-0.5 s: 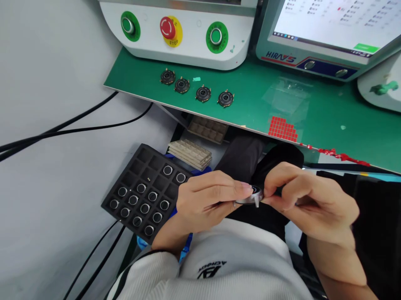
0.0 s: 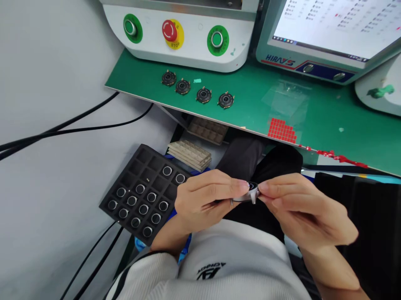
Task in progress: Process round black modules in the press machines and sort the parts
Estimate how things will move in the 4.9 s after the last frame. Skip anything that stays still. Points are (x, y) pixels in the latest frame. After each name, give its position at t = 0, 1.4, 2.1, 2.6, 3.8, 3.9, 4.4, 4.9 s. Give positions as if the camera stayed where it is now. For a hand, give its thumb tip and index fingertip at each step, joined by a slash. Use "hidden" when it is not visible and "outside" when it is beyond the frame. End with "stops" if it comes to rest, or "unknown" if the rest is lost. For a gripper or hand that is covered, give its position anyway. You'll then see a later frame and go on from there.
round black smartwatch module: (249, 192) (170, 193) (173, 193) (177, 194) (173, 193) stops
left hand: (244, 196)/(253, 193) (175, 192)/(174, 193) (173, 199)/(175, 197) (180, 192)/(183, 188) (261, 172)/(262, 182) (259, 170)/(260, 178) (257, 169)/(258, 172) (260, 178)/(262, 176)
right hand: (263, 200)/(271, 204) (259, 187)/(269, 185) (337, 164)/(342, 173) (346, 154)/(352, 166) (264, 198)/(266, 205) (265, 198)/(264, 203) (261, 196)/(261, 204) (265, 198)/(265, 204)

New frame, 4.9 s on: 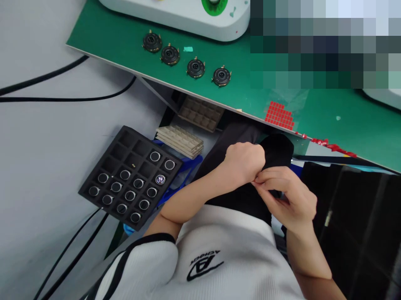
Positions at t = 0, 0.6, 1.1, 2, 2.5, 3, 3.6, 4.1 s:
round black smartwatch module: (125, 174) (125, 174) (125, 174) (121, 174) (225, 169) (253, 181) (256, 182) (242, 155)
small red sticker: hidden hidden (254, 182) (252, 178) (252, 180) (261, 194) (247, 165) (238, 147)
left hand: (253, 165)/(255, 163) (254, 158)/(254, 161) (178, 157)/(181, 161) (128, 175)/(121, 170) (230, 186)/(229, 158) (246, 191)/(261, 171) (250, 191)/(267, 177) (240, 160)/(248, 143)
right hand: (257, 185)/(258, 191) (256, 186)/(257, 192) (258, 187)/(258, 193) (254, 181)/(256, 190) (253, 179)/(271, 183) (261, 191)/(287, 200) (260, 190)/(285, 198) (285, 166)/(288, 167)

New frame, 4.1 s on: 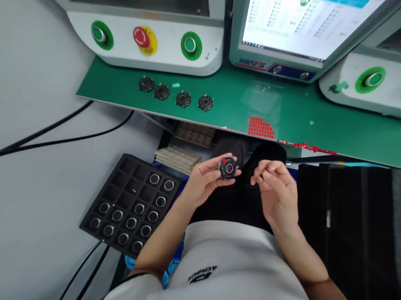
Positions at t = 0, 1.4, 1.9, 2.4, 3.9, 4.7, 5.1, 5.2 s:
round black smartwatch module: (227, 167) hidden hidden (264, 184) (267, 178) (234, 115) (230, 112) (237, 107)

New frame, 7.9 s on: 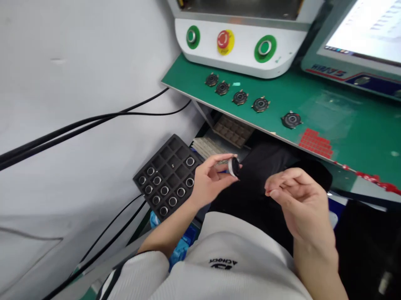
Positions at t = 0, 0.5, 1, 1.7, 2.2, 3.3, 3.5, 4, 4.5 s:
round black smartwatch module: (234, 167) (284, 200) (285, 202) (275, 173) (269, 186) (277, 194) (278, 196) (284, 201) (284, 198)
small red sticker: (266, 193) (293, 210) (291, 212) (267, 162) hidden hidden hidden hidden (293, 200)
left hand: (238, 178)/(232, 155) (281, 217)/(291, 186) (286, 217)/(305, 194) (266, 181)/(278, 159) (276, 182)/(275, 188) (279, 200)/(288, 191) (283, 203)/(291, 191) (286, 206)/(299, 192) (288, 203)/(302, 197)
right hand: (265, 191)/(277, 185) (294, 209)/(314, 204) (291, 211)/(312, 209) (303, 190)/(313, 187) (298, 197)/(312, 199) (280, 194)/(275, 182) (281, 195)/(276, 187) (287, 197)/(282, 194) (301, 193)/(286, 189)

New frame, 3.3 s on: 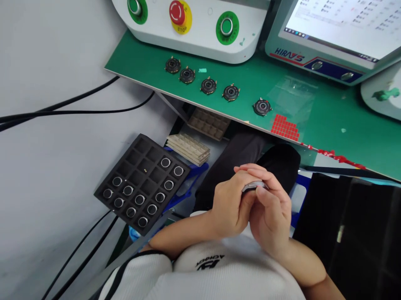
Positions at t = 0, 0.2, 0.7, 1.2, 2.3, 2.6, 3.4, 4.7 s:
round black smartwatch module: (262, 107) (262, 107) (262, 107) (262, 107) (262, 107) (262, 107) (258, 107) (288, 95)
round black smartwatch module: (253, 187) (254, 188) (260, 192) (260, 190) (274, 197) (298, 175) (312, 147) (316, 100)
left hand: (255, 193)/(263, 181) (259, 195)/(266, 181) (263, 197)/(273, 181) (264, 194)/(276, 186) (278, 174)/(279, 193) (288, 139)/(293, 160) (259, 114)/(264, 102) (297, 89)/(293, 85)
right hand: (256, 186)/(249, 175) (257, 186)/(251, 180) (263, 187)/(258, 186) (275, 182)/(261, 180) (254, 213)/(305, 187) (279, 189)/(331, 167) (298, 154)/(330, 139) (305, 104)/(319, 89)

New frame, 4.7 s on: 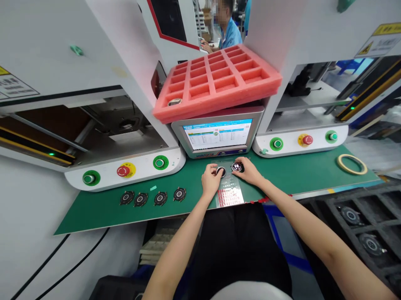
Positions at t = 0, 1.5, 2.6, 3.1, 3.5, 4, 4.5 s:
round black smartwatch module: (127, 125) (127, 125) (127, 125) (145, 141) (160, 156) (181, 175) (205, 178)
left hand: (222, 168)/(219, 166) (223, 175)/(223, 168) (189, 159)/(190, 158) unknown

